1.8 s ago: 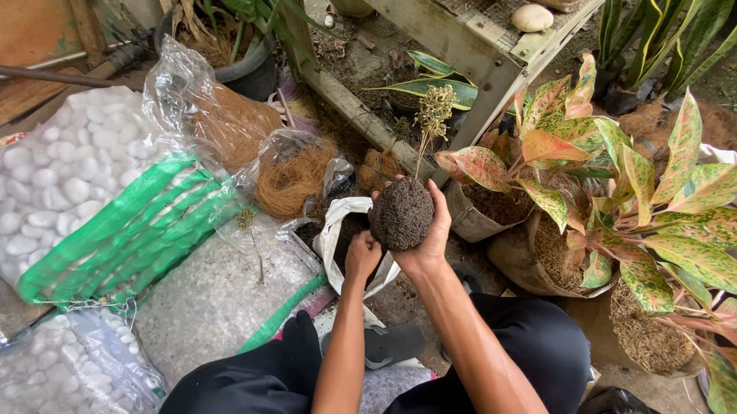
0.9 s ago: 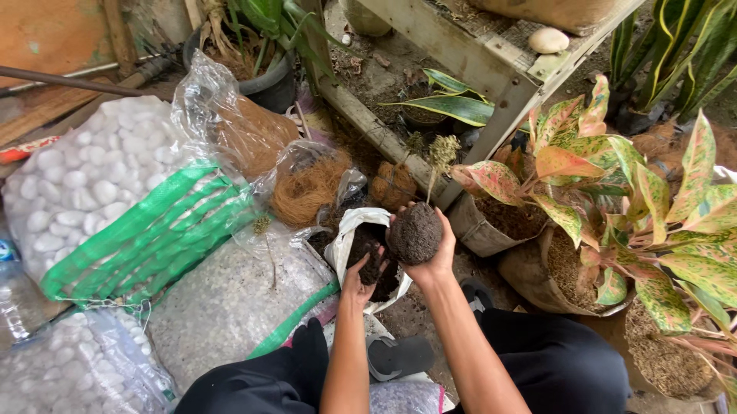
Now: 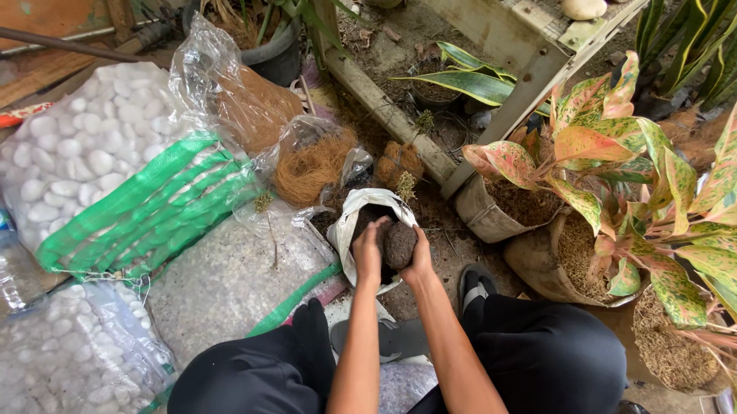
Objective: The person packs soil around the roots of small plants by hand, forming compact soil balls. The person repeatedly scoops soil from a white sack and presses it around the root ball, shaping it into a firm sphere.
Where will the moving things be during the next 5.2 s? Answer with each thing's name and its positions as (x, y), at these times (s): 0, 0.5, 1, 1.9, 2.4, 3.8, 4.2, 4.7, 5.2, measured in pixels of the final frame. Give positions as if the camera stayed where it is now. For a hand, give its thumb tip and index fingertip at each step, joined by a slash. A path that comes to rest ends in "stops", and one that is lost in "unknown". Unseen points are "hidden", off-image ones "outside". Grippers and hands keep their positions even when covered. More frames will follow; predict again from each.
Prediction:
dark soil ball with small plant: (397, 244) (398, 244) (396, 245) (389, 242) (389, 241) (396, 235) (396, 233) (397, 237) (401, 228)
left hand: (371, 224)/(385, 219) (372, 224)/(381, 214) (381, 222)/(387, 216) (370, 211)/(386, 211) (372, 214)/(384, 207) (377, 215)/(376, 192) (379, 225)/(385, 196) (389, 235)/(400, 219) (370, 223)/(377, 189)
right hand: (415, 227)/(395, 227) (410, 224)/(390, 225) (406, 224)/(391, 227) (400, 217)/(386, 224) (399, 218)/(387, 223) (404, 212)/(389, 216) (410, 210)/(393, 213) (409, 212)/(397, 215) (416, 205)/(400, 208)

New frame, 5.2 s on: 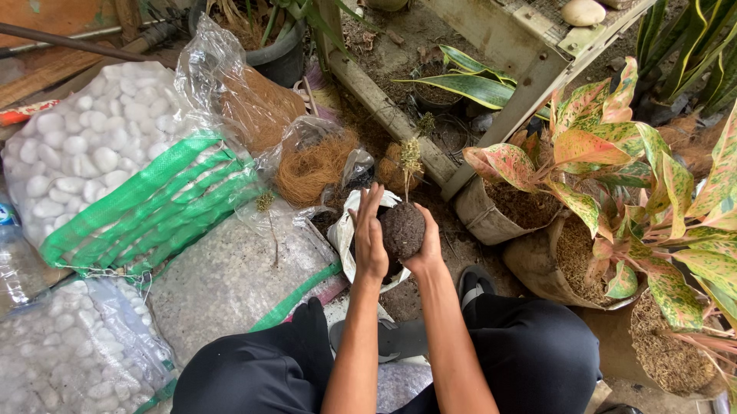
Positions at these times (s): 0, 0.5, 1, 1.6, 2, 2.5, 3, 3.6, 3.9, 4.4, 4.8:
dark soil ball with small plant: (403, 229) (400, 232) (390, 240) (392, 236) (397, 233) (399, 232) (399, 230) (376, 229) (386, 234) (403, 230) (401, 231)
left hand: (372, 223)/(380, 190) (370, 211)/(390, 192) (381, 208)/(385, 199) (354, 209)/(366, 183) (350, 210)/(368, 184) (381, 218)/(385, 190) (371, 225)/(380, 190) (335, 226)/(365, 207) (369, 229)/(377, 208) (357, 217)/(366, 214) (402, 261)/(384, 243)
right hand: (418, 207)/(402, 209) (415, 207)/(401, 209) (402, 213)/(388, 216) (408, 210)/(386, 211) (416, 206)/(387, 204) (415, 211)/(395, 210) (417, 208)/(397, 208) (423, 205)/(391, 204) (416, 204)/(382, 208) (426, 209)/(400, 209) (424, 213)/(400, 211)

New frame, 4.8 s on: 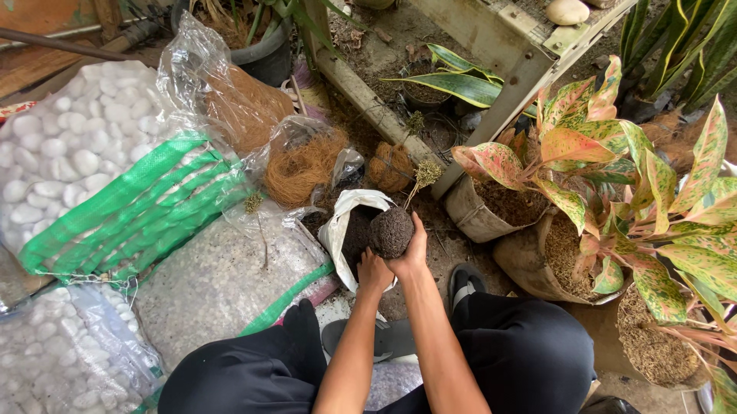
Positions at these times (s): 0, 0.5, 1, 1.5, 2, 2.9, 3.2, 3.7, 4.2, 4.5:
left hand: (395, 261)/(376, 244) (392, 266)/(375, 248) (370, 238)/(370, 238) (367, 230)/(372, 241) (364, 240)/(355, 216) (367, 232)/(369, 229) (389, 256)/(377, 250) (385, 268)/(377, 257) (383, 242)/(382, 227) (387, 258)/(379, 243)

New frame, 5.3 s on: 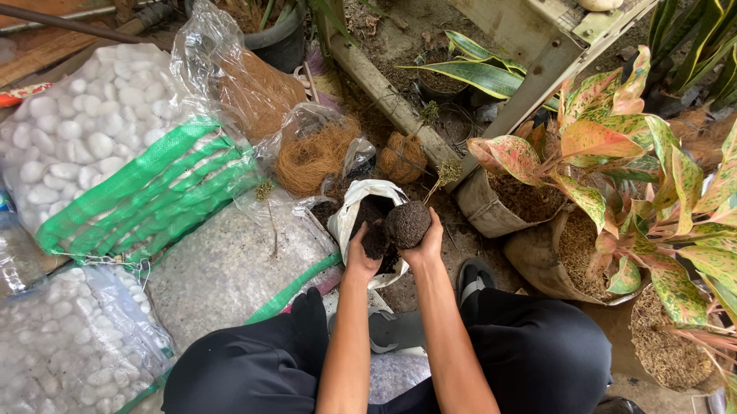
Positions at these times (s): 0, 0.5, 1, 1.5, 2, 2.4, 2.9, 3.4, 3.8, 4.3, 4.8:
dark soil ball with small plant: (408, 224) (404, 228) (400, 230) (397, 233) (395, 231) (398, 234) (397, 236) (402, 237) (401, 237) (411, 230) (406, 228)
left hand: (365, 224)/(379, 223) (359, 216)/(378, 209) (387, 219)/(384, 209) (391, 213)/(386, 202) (388, 214)/(396, 210) (397, 215)/(396, 204) (397, 216)/(402, 214) (403, 223)/(405, 217) (431, 228)/(417, 205) (456, 236)/(435, 201) (440, 216)/(429, 201)
right hand: (432, 208)/(409, 203) (430, 213)/(409, 209) (419, 222)/(399, 217) (412, 221)/(393, 214) (410, 222)/(394, 219) (408, 218)/(393, 215) (405, 217)/(392, 221) (405, 222)/(396, 226) (422, 221)/(393, 211) (427, 203)/(401, 194) (424, 199)/(398, 197)

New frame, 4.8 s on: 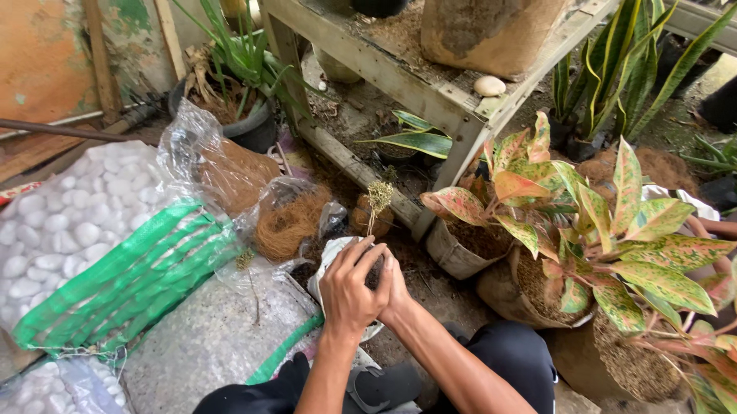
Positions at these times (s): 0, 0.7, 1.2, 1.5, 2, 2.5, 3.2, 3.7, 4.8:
left hand: (389, 258)/(381, 246) (379, 253)/(386, 251) (388, 261)/(381, 238) (378, 260)/(379, 243) (383, 259)/(380, 248) (386, 264)/(384, 253) (364, 247)/(363, 223) (351, 248)/(363, 218) (368, 238)/(352, 214)
right hand: (383, 243)/(361, 244) (389, 246)/(377, 254) (384, 246)/(358, 248) (379, 245)/(367, 258) (375, 247)/(364, 251) (385, 253)/(372, 259) (380, 237)/(365, 241) (385, 240)/(371, 246) (389, 241)/(371, 243)

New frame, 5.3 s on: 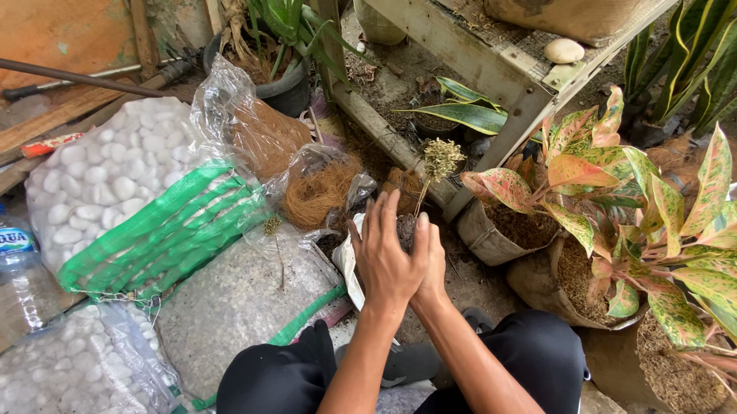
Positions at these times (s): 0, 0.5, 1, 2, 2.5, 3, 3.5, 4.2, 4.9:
left hand: (420, 219)/(391, 192) (426, 219)/(404, 195) (413, 221)/(401, 199) (334, 219)/(374, 184) (373, 224)/(387, 180) (415, 239)/(414, 189) (432, 251)/(430, 203) (449, 255)/(440, 219) (453, 268)/(441, 231)
right hand: (427, 223)/(407, 230) (432, 221)/(420, 213) (413, 229)/(420, 221) (423, 215)/(402, 217) (421, 219)/(404, 222) (427, 218)/(400, 216) (433, 225)/(403, 223) (438, 225)/(403, 218) (443, 224)/(414, 212)

